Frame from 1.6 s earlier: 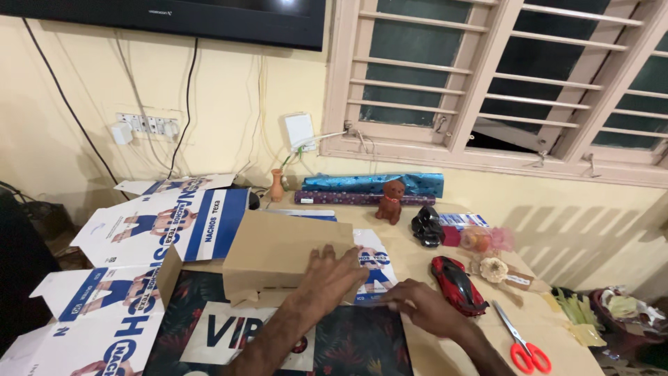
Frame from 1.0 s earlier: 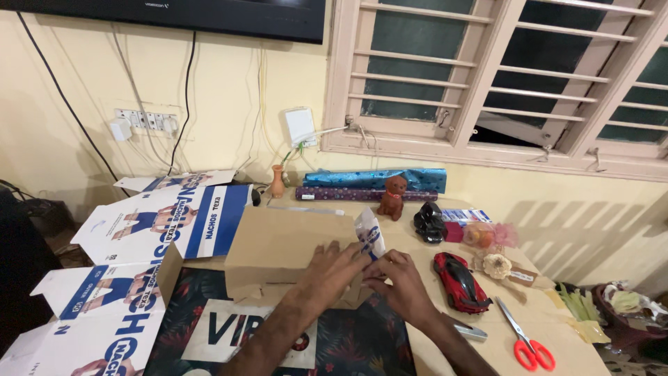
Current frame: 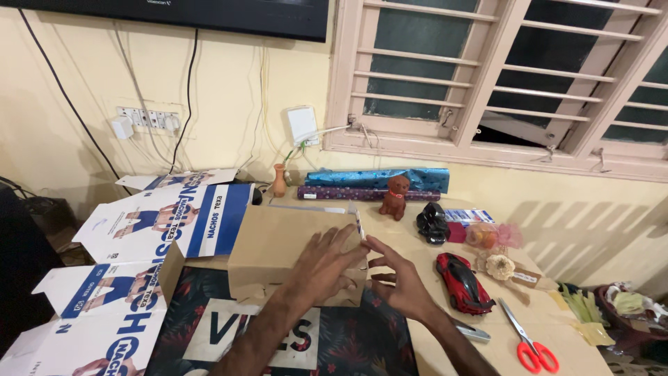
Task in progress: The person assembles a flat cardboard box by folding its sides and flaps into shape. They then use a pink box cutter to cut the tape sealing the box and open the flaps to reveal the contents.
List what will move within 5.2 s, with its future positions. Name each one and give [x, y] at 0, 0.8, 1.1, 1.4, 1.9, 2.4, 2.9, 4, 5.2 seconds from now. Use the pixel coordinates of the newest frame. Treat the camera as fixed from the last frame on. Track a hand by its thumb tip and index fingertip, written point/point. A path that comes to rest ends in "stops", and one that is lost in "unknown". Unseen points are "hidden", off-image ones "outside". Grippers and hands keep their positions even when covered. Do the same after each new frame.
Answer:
pink and silver stapler: [470, 332] [470, 332] [470, 332] [470, 332] [470, 332] [470, 332] [470, 332] [457, 327] [379, 280]
left hand: [350, 289]/[365, 249] [353, 283]/[359, 266] [348, 267]/[361, 264] [356, 270]/[368, 266] [355, 259]/[362, 257] [356, 262]/[368, 257] [356, 277]/[366, 261] [353, 274]/[370, 253] [352, 275]/[368, 247]
right hand: [372, 285]/[369, 236] [361, 292]/[362, 245] [355, 289]/[363, 249] [356, 287]/[364, 251] [353, 287]/[361, 256] [356, 288]/[359, 269] [364, 278]/[362, 268] [458, 345]/[458, 326] [369, 292]/[372, 274]

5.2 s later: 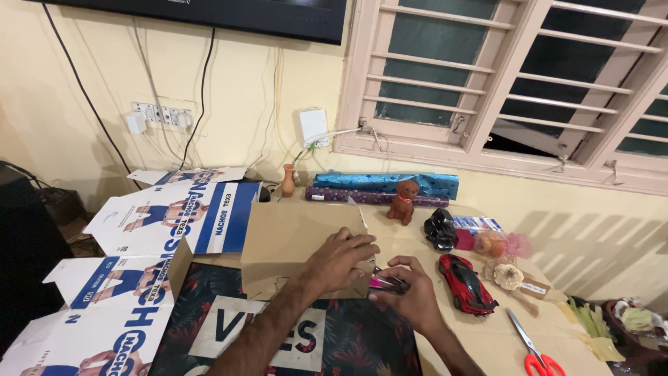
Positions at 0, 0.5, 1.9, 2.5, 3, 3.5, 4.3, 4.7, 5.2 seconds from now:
pink and silver stapler: [388, 283] [396, 272] [392, 280] [384, 297] [383, 274] [376, 276] [377, 283] stops
left hand: [360, 278]/[377, 250] [359, 277]/[376, 251] [358, 277]/[374, 251] [357, 277]/[374, 251] [358, 278]/[376, 253] [356, 275]/[374, 254] [356, 282]/[374, 253] [354, 297]/[371, 254] [358, 287]/[375, 252]
right hand: [376, 295]/[380, 277] [386, 277]/[392, 274] [387, 280]/[393, 279] [389, 306]/[389, 300] [389, 279]/[380, 267] [381, 280]/[373, 264] [373, 290]/[371, 275] [369, 293]/[368, 272] [371, 293]/[373, 283]

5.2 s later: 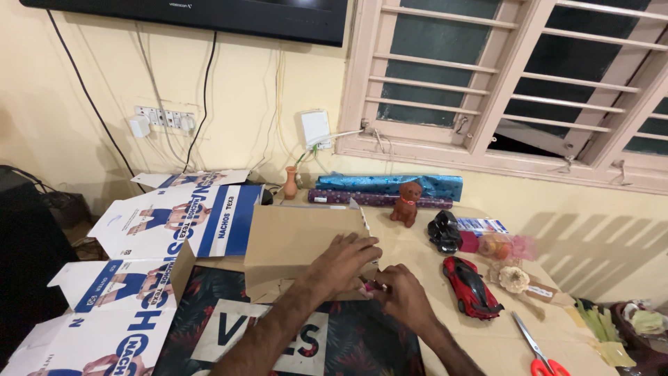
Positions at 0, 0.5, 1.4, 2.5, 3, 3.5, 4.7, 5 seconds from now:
left hand: [360, 291]/[377, 255] [358, 281]/[377, 252] [358, 289]/[379, 252] [370, 277]/[376, 256] [370, 281]/[376, 254] [367, 281]/[376, 255] [363, 290]/[378, 251] [365, 293]/[379, 253]

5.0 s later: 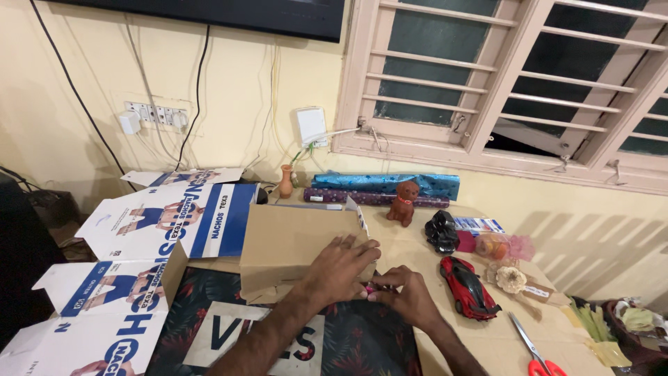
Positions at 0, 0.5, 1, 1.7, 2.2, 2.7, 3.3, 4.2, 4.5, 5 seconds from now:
pink and silver stapler: [378, 290] [376, 287] [377, 286] [379, 289] [385, 275] [393, 276] [391, 283] [379, 286] stops
left hand: [362, 294]/[376, 254] [360, 289]/[376, 254] [360, 291]/[376, 251] [356, 286]/[379, 242] [361, 282]/[372, 241] [366, 275]/[376, 246] [363, 277]/[371, 268] [354, 267]/[368, 249] [356, 266]/[368, 248] [361, 268]/[364, 252]
right hand: [372, 300]/[372, 283] [371, 299]/[373, 282] [369, 297]/[372, 284] [374, 304]/[375, 285] [379, 283]/[377, 275] [376, 281]/[378, 276] [374, 288]/[374, 283] [373, 289]/[368, 274] [373, 290]/[367, 275] [371, 289]/[366, 269]

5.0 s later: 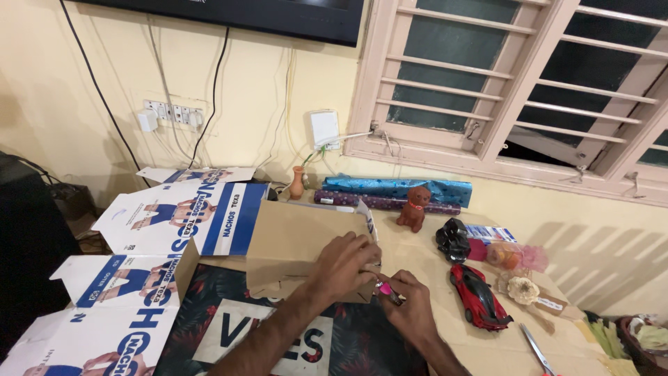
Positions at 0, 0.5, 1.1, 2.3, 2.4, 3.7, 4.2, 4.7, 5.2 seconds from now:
pink and silver stapler: [389, 291] [388, 288] [369, 313] [389, 281] [390, 281] [389, 278] [388, 277] [389, 276] [394, 287]
right hand: [382, 296]/[377, 276] [373, 294]/[382, 262] [369, 328]/[379, 309] [381, 290]/[382, 270] [381, 290]/[380, 270] [380, 285]/[379, 269] [379, 284]/[380, 269] [380, 281]/[379, 267] [390, 299]/[388, 287]

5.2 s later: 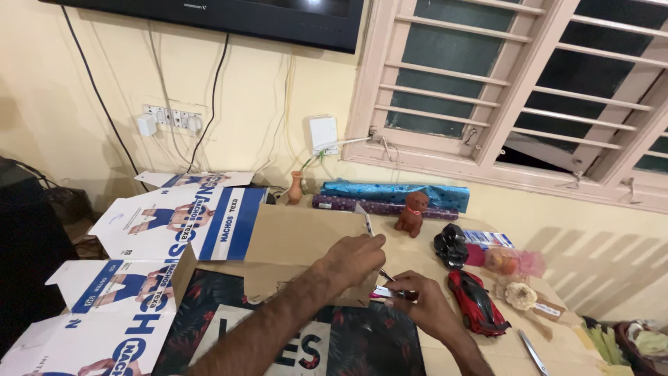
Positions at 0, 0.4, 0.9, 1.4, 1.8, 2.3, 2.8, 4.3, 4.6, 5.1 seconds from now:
pink and silver stapler: [392, 291] [395, 294] [397, 286] [389, 288] [387, 288] [386, 288] [387, 287] [396, 296] [396, 296] [409, 306]
left hand: [370, 272]/[375, 263] [370, 274]/[373, 269] [371, 275]/[374, 268] [368, 283]/[371, 269] [363, 298]/[370, 275] [368, 296]/[370, 271] [371, 287]/[372, 272] [372, 274]/[376, 267] [369, 280]/[372, 269] [362, 273]/[369, 240]
right hand: [388, 304]/[386, 292] [392, 306]/[392, 297] [394, 299]/[396, 287] [382, 298]/[380, 281] [382, 295]/[379, 281] [373, 297]/[373, 280] [374, 291]/[375, 276] [388, 307]/[390, 295] [388, 308]/[391, 296] [402, 319]/[407, 305]

